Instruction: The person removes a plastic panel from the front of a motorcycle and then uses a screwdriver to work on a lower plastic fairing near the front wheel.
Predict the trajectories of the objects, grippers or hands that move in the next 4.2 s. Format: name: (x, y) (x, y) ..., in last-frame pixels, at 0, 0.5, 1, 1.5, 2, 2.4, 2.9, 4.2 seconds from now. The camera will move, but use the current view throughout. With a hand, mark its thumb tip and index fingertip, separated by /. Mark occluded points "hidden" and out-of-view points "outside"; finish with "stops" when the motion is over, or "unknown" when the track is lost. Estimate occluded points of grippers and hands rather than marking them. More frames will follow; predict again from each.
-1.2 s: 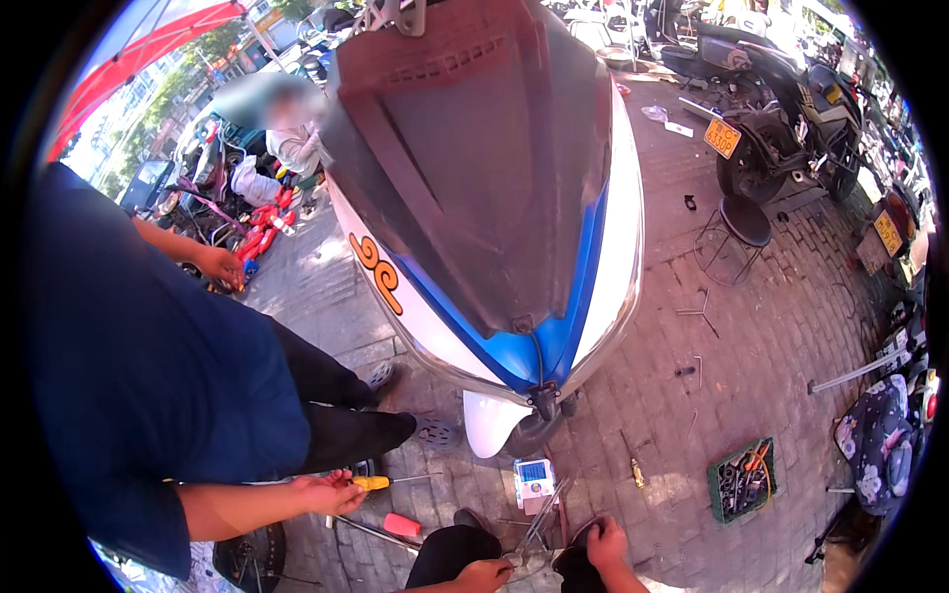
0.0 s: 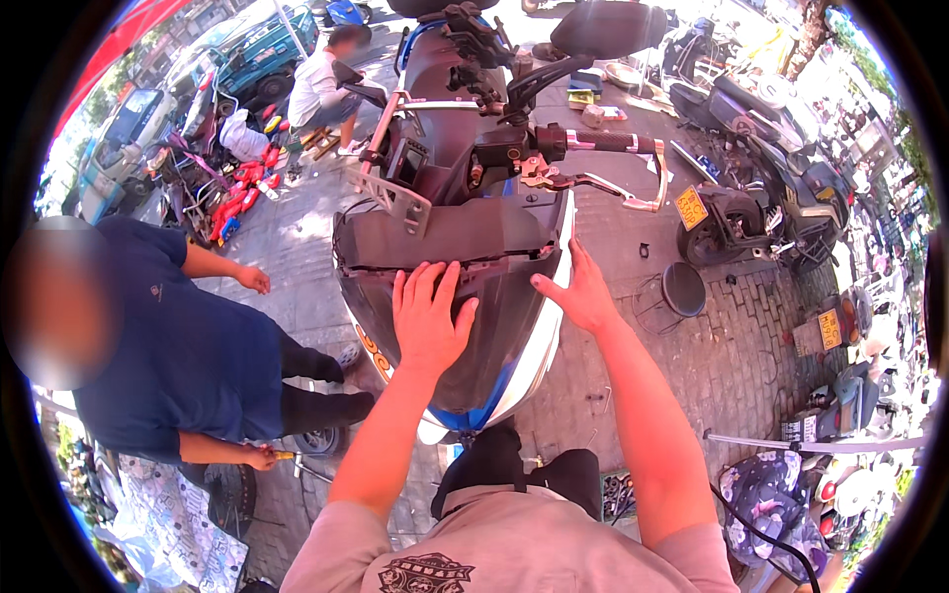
black plastic front fairing panel: (463, 314) (462, 326) (466, 316) (457, 316) (453, 309) (443, 311) (468, 300) hidden
left hand: (472, 303)/(456, 265) (462, 303)/(449, 265) (453, 304)/(436, 272) (393, 265)/(341, 242) (403, 261)/(360, 235) (423, 309)/(374, 283) (434, 308)/(390, 285) (621, 238)/(611, 263)
right hand: (536, 285)/(574, 245) (524, 291)/(553, 245) (490, 269)/(525, 204) (486, 266)/(525, 195) (490, 282)/(524, 198) (483, 282)/(525, 193) (669, 331)/(680, 313) (678, 220)/(679, 216)

